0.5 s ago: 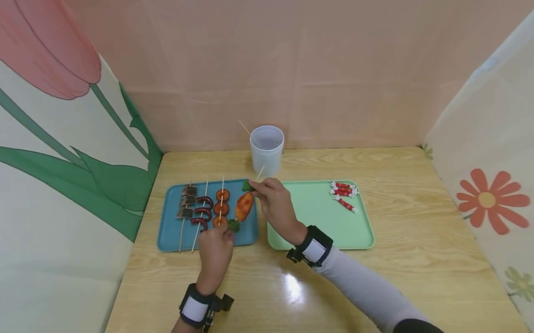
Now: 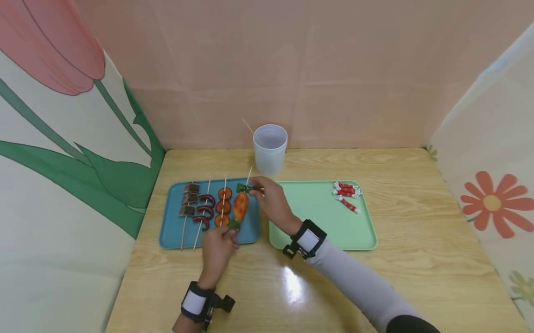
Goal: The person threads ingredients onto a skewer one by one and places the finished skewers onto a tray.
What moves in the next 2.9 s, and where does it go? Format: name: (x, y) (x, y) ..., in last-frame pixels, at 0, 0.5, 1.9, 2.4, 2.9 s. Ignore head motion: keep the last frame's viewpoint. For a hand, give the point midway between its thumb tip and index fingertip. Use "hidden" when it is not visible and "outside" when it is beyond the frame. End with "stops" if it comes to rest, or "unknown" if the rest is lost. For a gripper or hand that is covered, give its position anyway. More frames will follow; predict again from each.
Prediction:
left hand: (248, 234) (252, 225) (245, 225) (249, 199) (258, 143)
right hand: (264, 186) (271, 200) (272, 204) (280, 185) (289, 150)

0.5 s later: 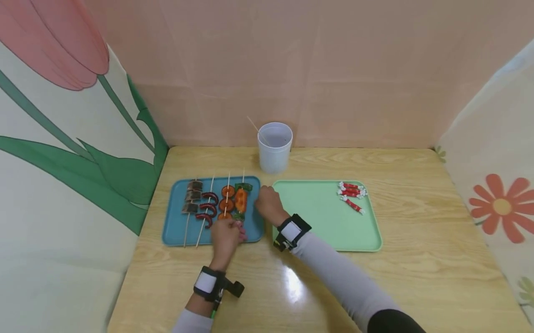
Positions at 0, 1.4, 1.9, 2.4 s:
left hand: (255, 225) (248, 225) (252, 199) (262, 141)
right hand: (274, 200) (275, 203) (283, 184) (293, 149)

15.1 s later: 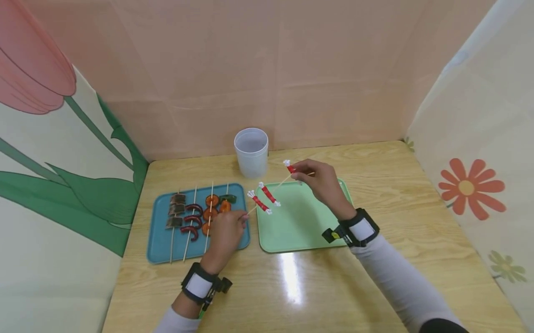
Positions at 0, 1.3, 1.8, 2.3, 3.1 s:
wooden skewer: (267, 197) (267, 194) (249, 197) (248, 198) (263, 201)
red and white toy crab stick: (259, 203) (261, 198) (243, 203) (242, 205) (255, 205)
red and white toy crab stick: (270, 194) (270, 189) (251, 194) (251, 196) (265, 197)
red and white toy crab stick: (292, 170) (276, 184) (256, 189) (255, 191) (271, 193)
red and white toy crab stick: (329, 182) (329, 182) (329, 182) (328, 184) (291, 172)
left hand: (263, 215) (265, 212) (248, 219) (246, 219) (258, 218)
right hand: (306, 171) (288, 184) (342, 181) (343, 183) (306, 176)

